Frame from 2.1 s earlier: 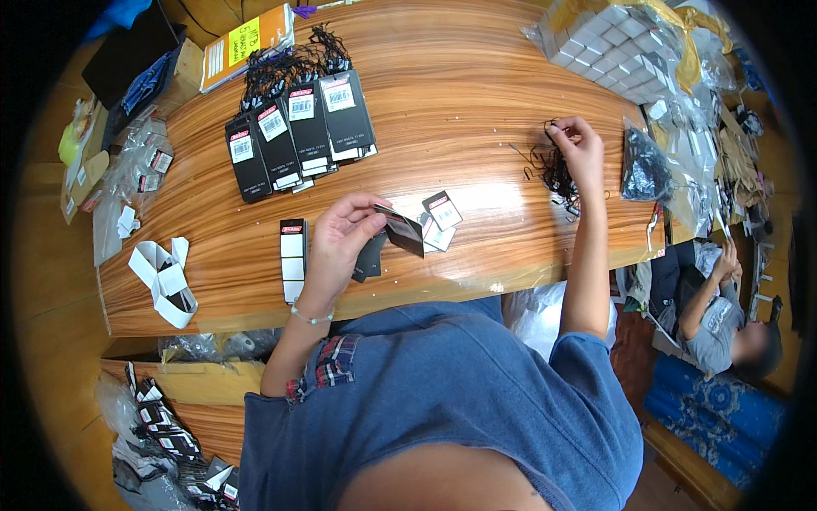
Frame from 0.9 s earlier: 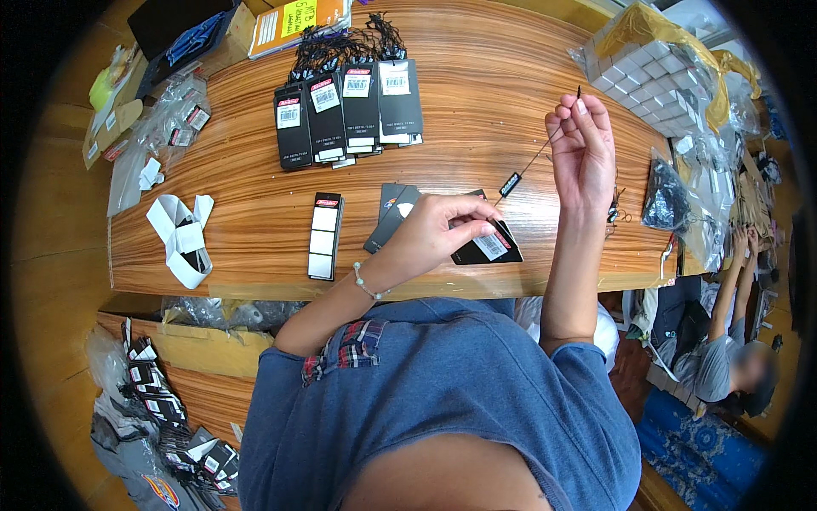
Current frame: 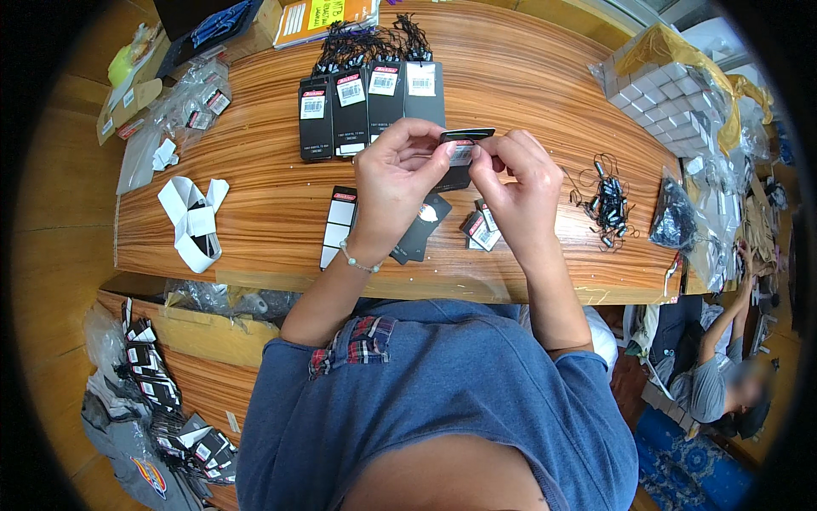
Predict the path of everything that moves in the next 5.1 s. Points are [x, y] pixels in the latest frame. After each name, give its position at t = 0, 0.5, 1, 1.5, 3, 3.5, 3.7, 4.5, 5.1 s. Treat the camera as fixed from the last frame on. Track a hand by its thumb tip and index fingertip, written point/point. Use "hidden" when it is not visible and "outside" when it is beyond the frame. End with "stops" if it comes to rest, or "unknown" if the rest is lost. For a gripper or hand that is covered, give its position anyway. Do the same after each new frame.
black hang tag with barcode label: [457, 161] [449, 169] [450, 164] [447, 161] [455, 182] [485, 177] [434, 178] [425, 197] [431, 192]
black string with plastic seal: hidden hidden hidden hidden [483, 139] [511, 165] [462, 168] hidden hidden
narrow tag with white panels: [338, 226] [338, 226] [338, 226] [338, 226] [338, 226] [338, 231] [336, 230] [408, 184] [363, 153]
left hand: [453, 150]/[445, 132] [452, 149]/[446, 132] [452, 151]/[448, 135] [447, 144]/[447, 129] [446, 162]/[451, 140] [344, 219]/[339, 183] [339, 208]/[332, 187] [421, 160]/[412, 140] [421, 164]/[422, 149]
right hand: [477, 156]/[483, 156] [473, 151]/[477, 151] [474, 150]/[479, 150] [468, 145]/[472, 146] [568, 93]/[563, 87] [552, 124]/[550, 99] [508, 132]/[505, 118] [436, 156]/[444, 148] [442, 138]/[441, 123]

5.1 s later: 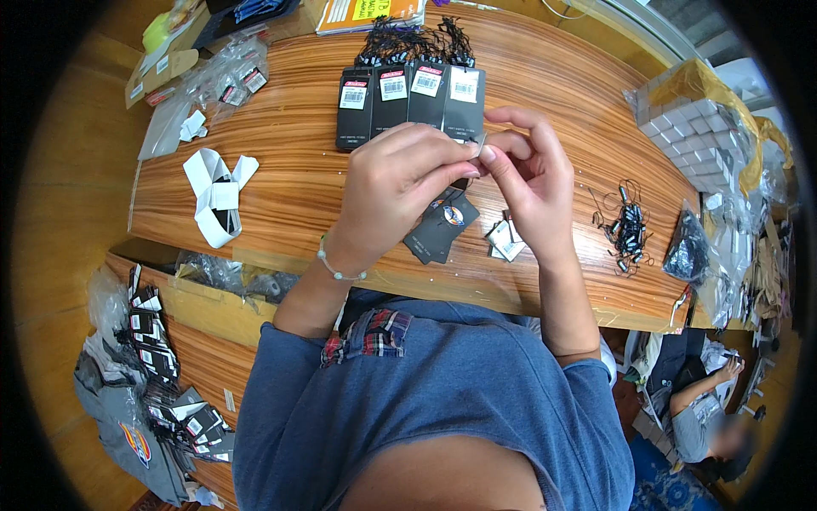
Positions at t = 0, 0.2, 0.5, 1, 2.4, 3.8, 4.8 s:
black hang tag with barcode label: [468, 197] [470, 196] [473, 194] hidden [452, 153] [441, 149] [445, 201]
black string with plastic seal: hidden hidden [495, 154] [495, 139] [504, 133] [475, 159] [479, 173]
narrow tag with white panels: [410, 150] [396, 138] [398, 144] [487, 204] [494, 180] [467, 184] [458, 204]
left hand: [462, 169]/[465, 155] [460, 173]/[469, 160] [454, 177]/[462, 169] [460, 170]/[463, 153] [453, 148]/[449, 140] [449, 145]/[453, 133] [462, 169]/[472, 162]
right hand: [486, 146]/[486, 132] [492, 146]/[483, 145] [541, 121]/[533, 122] [569, 113]/[557, 107] [583, 110]/[574, 106] [492, 147]/[495, 137] [488, 175]/[491, 160]

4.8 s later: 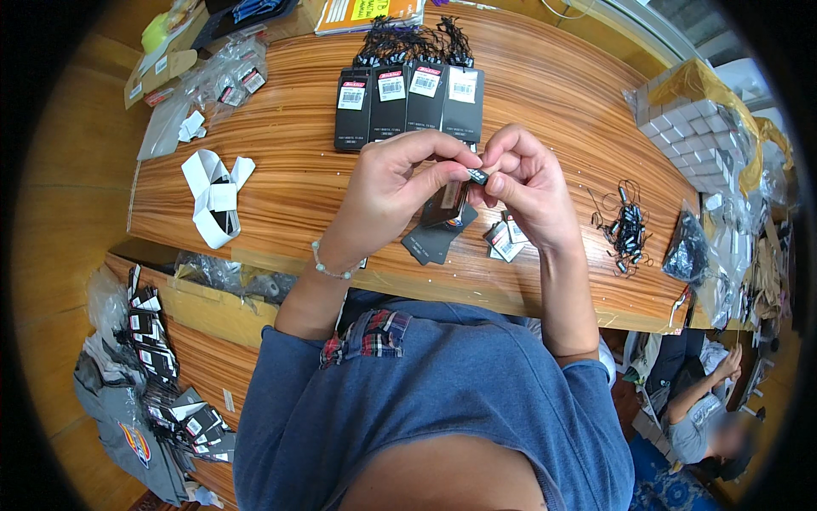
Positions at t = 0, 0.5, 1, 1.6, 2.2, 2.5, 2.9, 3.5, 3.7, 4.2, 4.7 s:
black hang tag with barcode label: [443, 202] [449, 205] [482, 189] [492, 212] [523, 146] [528, 148] stops
black string with plastic seal: [477, 175] [481, 165] [538, 138] [571, 161] [566, 94] [539, 94] stops
narrow tag with white panels: [456, 206] [459, 199] [496, 188] [504, 238] [511, 164] [513, 160] stops
black hang tag with oval logo: [437, 234] [437, 234] [437, 234] [437, 234] [437, 234] [448, 226] [459, 219] [460, 218] [482, 229] [507, 222] [531, 233]
small barcode tag with red stripe: [516, 229] [516, 229] [516, 229] [516, 229] [516, 229] [516, 229] [516, 229] [529, 223] [498, 233] [480, 215] [501, 231]
left hand: [460, 170]/[471, 163] [462, 164]/[470, 155] [506, 210]/[494, 136] [513, 200]/[518, 176] [533, 131]/[533, 109] [523, 176]/[523, 125] [439, 232]/[461, 194] [447, 220]/[458, 189] [460, 222]/[468, 193] [462, 209]/[466, 185] [484, 222]/[490, 209]
right hand: [487, 177]/[489, 161] [486, 161]/[482, 149] [547, 139]/[528, 141] [664, 114]/[651, 117] [593, 27]/[580, 28] [549, 37]/[540, 40] [554, 66]/[552, 56] [524, 228]/[524, 209] [497, 230]/[503, 202] [628, 216]/[628, 211] [631, 224]/[634, 229]

